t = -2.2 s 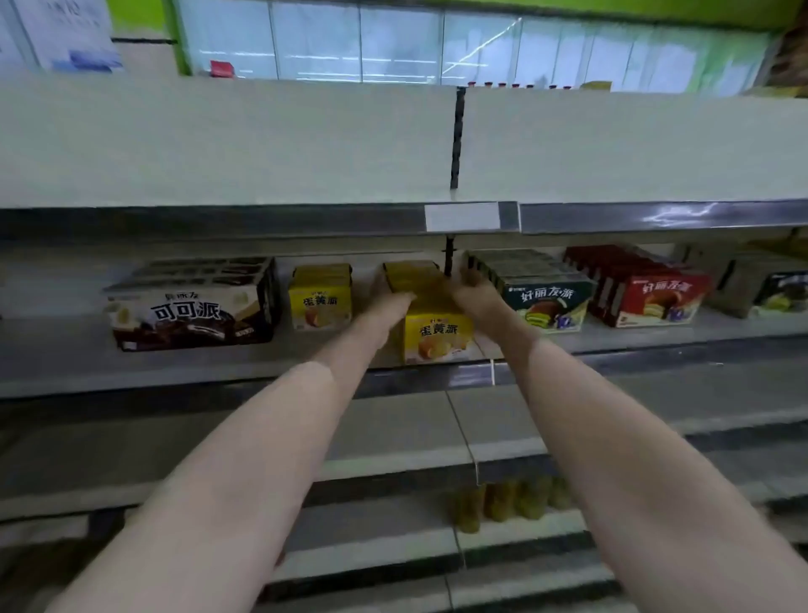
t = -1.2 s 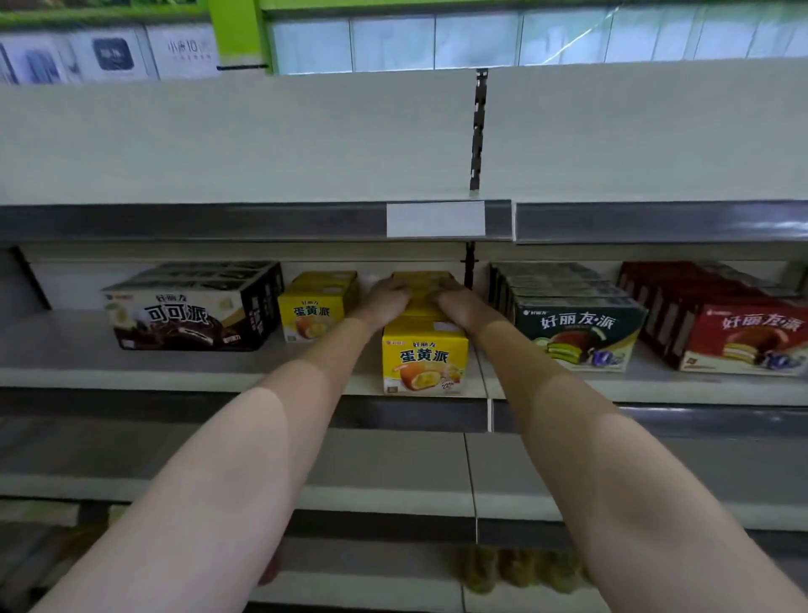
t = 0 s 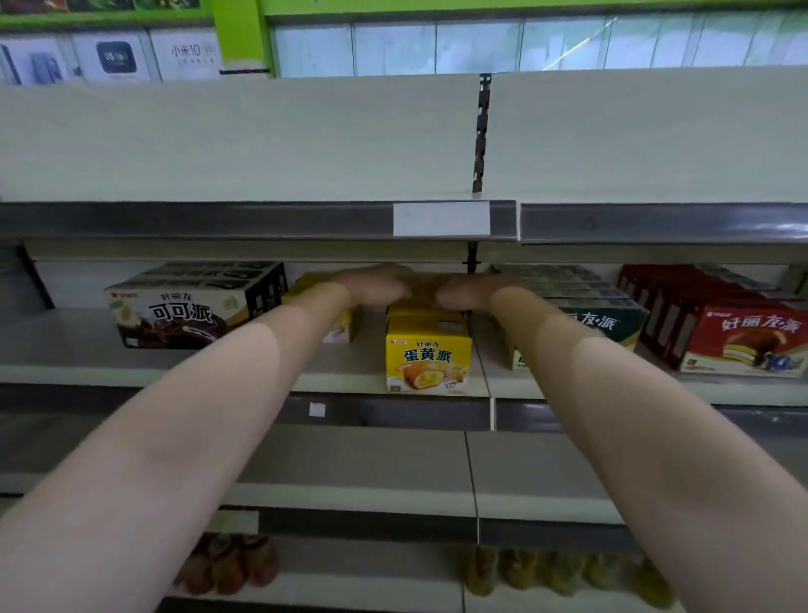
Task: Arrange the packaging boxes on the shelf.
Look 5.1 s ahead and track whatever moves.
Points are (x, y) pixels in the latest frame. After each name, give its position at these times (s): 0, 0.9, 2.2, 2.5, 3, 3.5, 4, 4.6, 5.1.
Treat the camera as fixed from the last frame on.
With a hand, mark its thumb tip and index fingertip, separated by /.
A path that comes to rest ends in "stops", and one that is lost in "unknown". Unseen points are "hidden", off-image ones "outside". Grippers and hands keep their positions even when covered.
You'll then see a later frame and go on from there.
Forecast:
row of small yellow egg pie boxes: (428, 341) (425, 341) (416, 325) stops
row of dark green pie boxes: (581, 313) (581, 313) (574, 324) (572, 322) (575, 324) (555, 326) (561, 324) (567, 323) (584, 325)
left hand: (412, 293)/(421, 286) (410, 366)/(416, 307) (555, 340)/(542, 280) (546, 331)/(526, 277) (504, 256)/(521, 261) (501, 260)/(512, 265) (504, 257)/(515, 266) (503, 262)/(513, 268) (546, 262)/(532, 268)
right hand: (431, 302)/(430, 296) (419, 381)/(431, 336) (583, 337)/(607, 271) (603, 328)/(611, 279) (635, 259)/(635, 274) (617, 247)/(592, 273) (599, 260)/(592, 269) (603, 253)/(588, 277) (612, 254)/(602, 271)

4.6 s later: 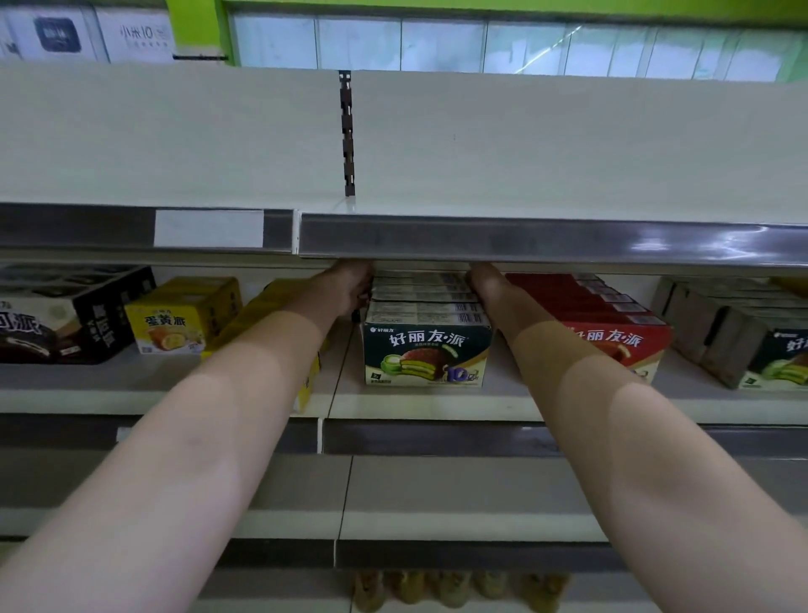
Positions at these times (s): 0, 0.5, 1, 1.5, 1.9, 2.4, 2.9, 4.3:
row of small red choco pie boxes: (603, 326) (603, 326) (603, 326) (603, 326) (580, 340) (574, 337) (578, 336) (590, 339)
left hand: (372, 270)/(382, 277) (404, 273)/(397, 278) (427, 292)/(415, 294) (467, 271)/(464, 289) (594, 344)/(572, 287) (586, 337)/(563, 293) (537, 269)/(549, 281) (588, 289)/(570, 289)
right hand: (473, 263)/(464, 286) (471, 265)/(467, 282) (451, 299)/(459, 299) (504, 280)/(500, 274) (628, 312)/(612, 297) (616, 341)/(630, 309) (647, 266)/(626, 287) (597, 294)/(594, 297)

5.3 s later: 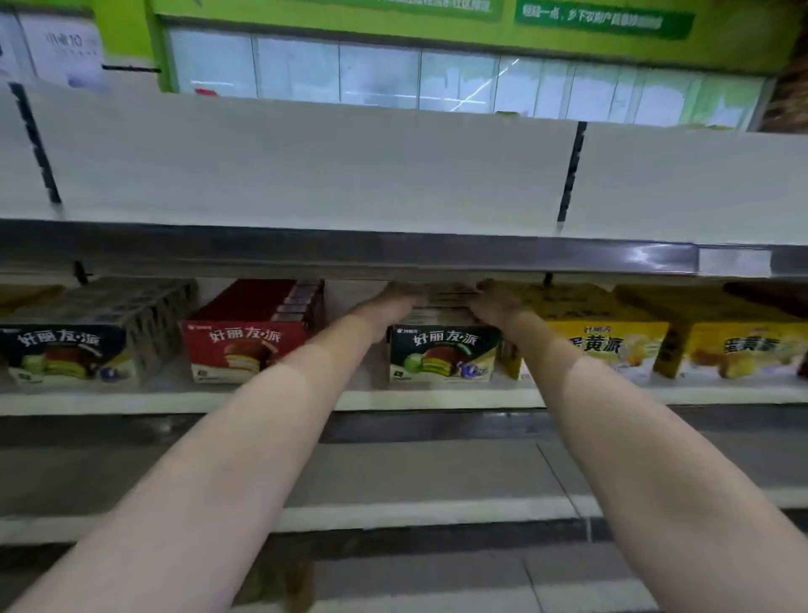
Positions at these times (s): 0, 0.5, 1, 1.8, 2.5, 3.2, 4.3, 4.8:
row of large yellow egg pie boxes: (600, 331) (600, 331) (600, 331) (600, 331) (600, 331) (558, 337) (566, 339) (569, 339)
left hand: (435, 303)/(417, 300) (431, 311)/(431, 298) (434, 304)/(425, 300) (449, 318)/(431, 299) (470, 323)/(472, 306) (571, 351)/(550, 296) (579, 351)/(535, 300) (575, 353)/(530, 302)
right hand: (465, 301)/(473, 295) (448, 307)/(460, 293) (449, 303)/(455, 295) (449, 319)/(458, 318) (487, 319)/(482, 290) (601, 352)/(624, 295) (621, 350)/(617, 306) (618, 347)/(615, 308)

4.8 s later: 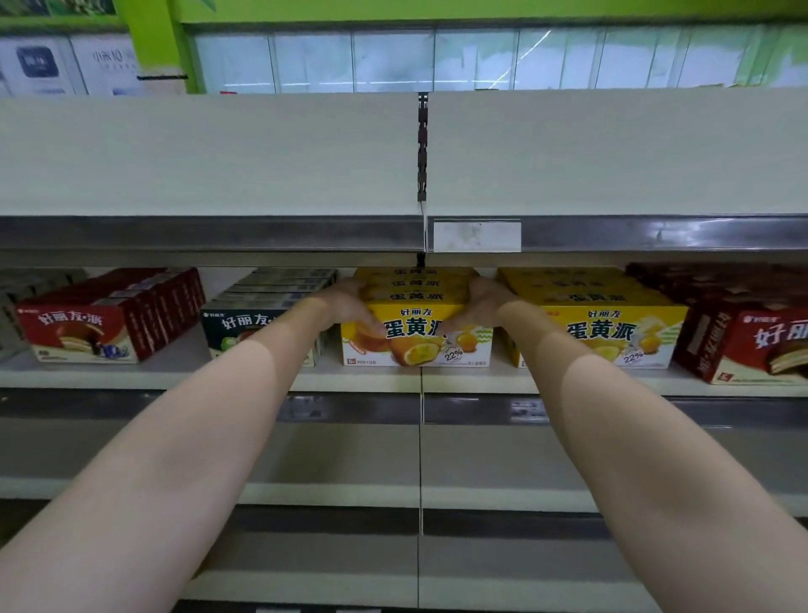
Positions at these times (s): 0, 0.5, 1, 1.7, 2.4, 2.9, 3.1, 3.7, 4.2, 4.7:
row of large yellow egg pie boxes: (601, 321) (601, 321) (601, 321) (577, 324) (574, 324) (575, 323) (579, 323) (577, 323) (578, 324) (584, 324)
left hand: (388, 337)/(370, 286) (385, 334)/(382, 294) (448, 322)/(458, 292) (568, 335)/(557, 269) (611, 356)/(567, 287) (601, 354)/(571, 285) (600, 329)/(564, 276) (576, 287)/(522, 284) (536, 273)/(532, 283) (542, 277)/(531, 283)
right hand: (436, 332)/(464, 291) (432, 335)/(462, 297) (483, 330)/(492, 286) (612, 331)/(640, 274) (637, 350)/(628, 314) (619, 344)/(625, 301) (613, 316)/(623, 283) (642, 281)/(635, 281) (637, 267)/(634, 274) (638, 275)/(629, 278)

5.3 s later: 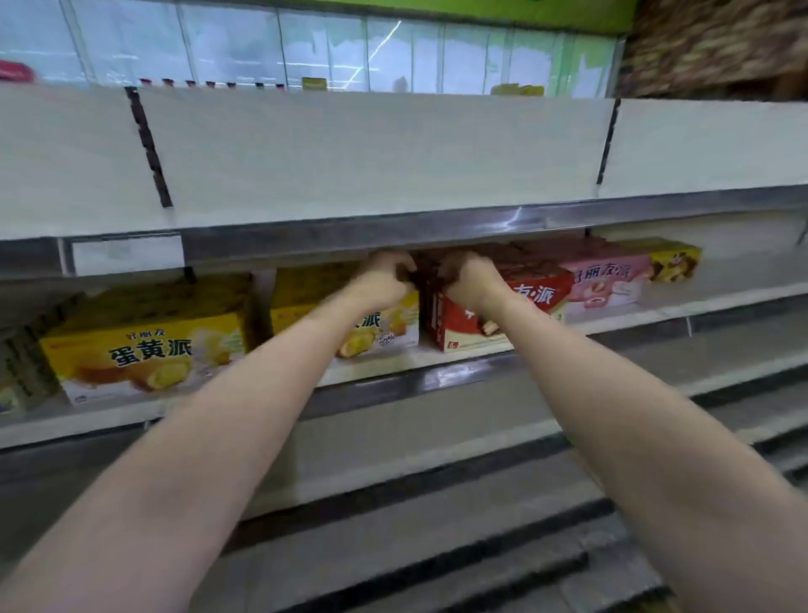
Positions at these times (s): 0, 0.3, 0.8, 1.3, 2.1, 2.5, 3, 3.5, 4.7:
row of large red choco pie boxes: (502, 301) (484, 305) (484, 303) (483, 304) (473, 305) (468, 307) (481, 304) (473, 306) (441, 307)
left hand: (410, 287)/(414, 274) (464, 305)/(454, 259) (489, 315)/(460, 267) (489, 317)/(455, 290) (479, 263)/(461, 265) (466, 260)/(455, 264) (505, 312)/(487, 263) (492, 320)/(480, 267) (599, 274)/(590, 252)
right hand: (449, 291)/(442, 286) (497, 301)/(501, 282) (523, 304)/(519, 269) (526, 305)/(518, 258) (506, 252)/(507, 246) (514, 255)/(503, 254) (539, 307)/(500, 260) (519, 322)/(496, 263) (593, 285)/(584, 245)

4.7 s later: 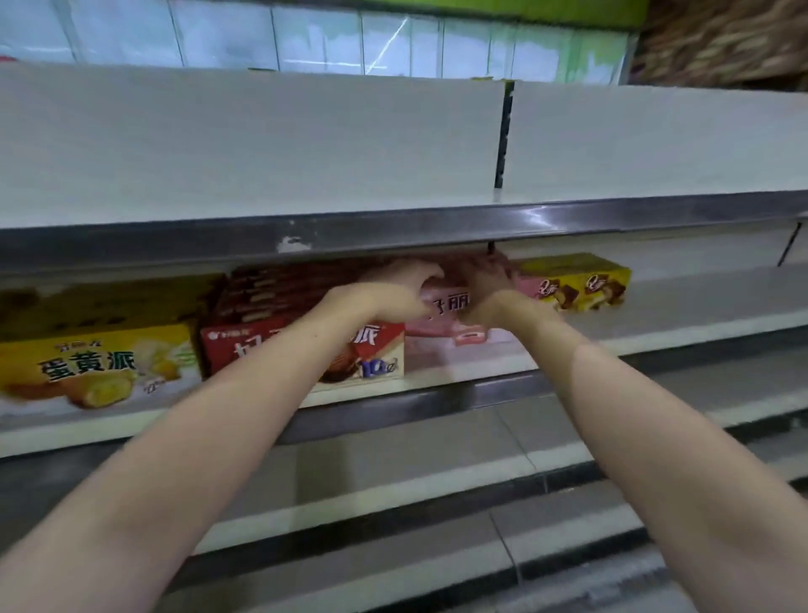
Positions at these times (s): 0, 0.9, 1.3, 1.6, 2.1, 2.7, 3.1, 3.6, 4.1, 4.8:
pair of yellow Q cake boxes: (578, 284) (578, 284) (578, 284) (578, 284) (572, 288) (558, 288) stops
left hand: (439, 308)/(442, 277) (454, 330)/(446, 267) (456, 331)/(454, 266) (506, 296)/(516, 265) (577, 292)/(574, 264) (568, 304)/(552, 264) (577, 308)/(556, 262) (569, 309)/(555, 259) (567, 308)/(546, 262) (566, 299)/(553, 256)
right hand: (450, 319)/(450, 266) (491, 328)/(477, 274) (492, 323)/(483, 263) (520, 269)/(516, 268) (592, 296)/(587, 271) (599, 308)/(580, 277) (595, 306)/(578, 266) (589, 307)/(576, 265) (580, 306)/(572, 266) (588, 303)/(573, 261)

